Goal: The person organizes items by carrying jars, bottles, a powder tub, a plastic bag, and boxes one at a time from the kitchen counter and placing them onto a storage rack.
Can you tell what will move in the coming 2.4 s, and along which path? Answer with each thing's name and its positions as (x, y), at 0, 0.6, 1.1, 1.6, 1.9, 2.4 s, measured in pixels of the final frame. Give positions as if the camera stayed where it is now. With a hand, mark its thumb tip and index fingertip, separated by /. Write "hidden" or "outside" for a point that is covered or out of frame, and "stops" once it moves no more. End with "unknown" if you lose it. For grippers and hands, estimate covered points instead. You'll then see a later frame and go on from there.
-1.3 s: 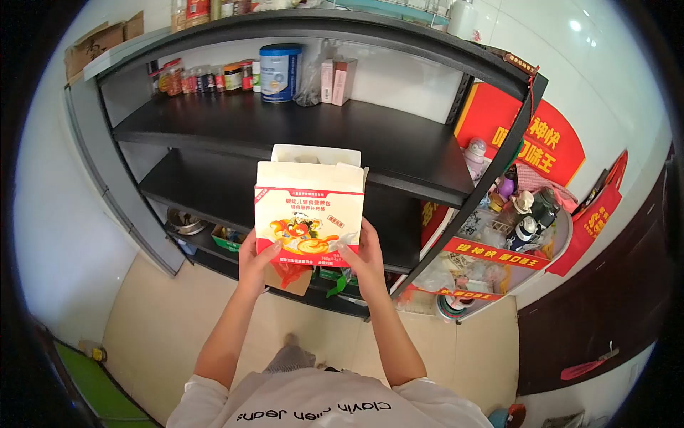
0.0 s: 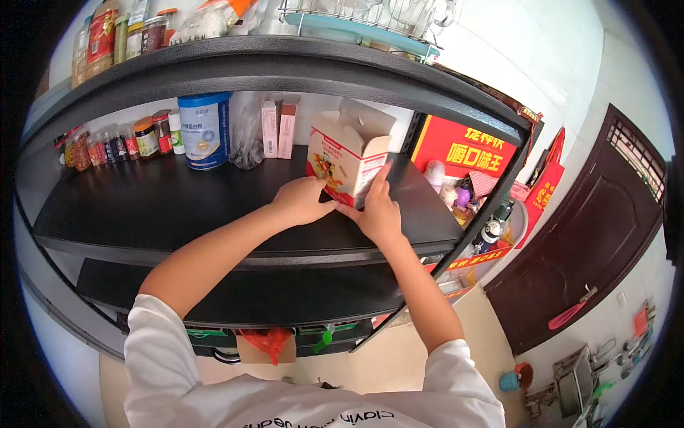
open red and white food box: (347, 157) (319, 136) (328, 133) (343, 139) (331, 137) (328, 136)
left hand: (337, 208)/(323, 181) (312, 172)/(304, 165) (313, 179)/(316, 169) (310, 179)/(308, 152) (299, 163)/(290, 148) (301, 175)/(295, 144)
right hand: (340, 209)/(392, 165) (322, 179)/(351, 139) (327, 171)/(363, 141) (366, 167)/(367, 161) (351, 166)/(362, 157) (331, 156)/(346, 148)

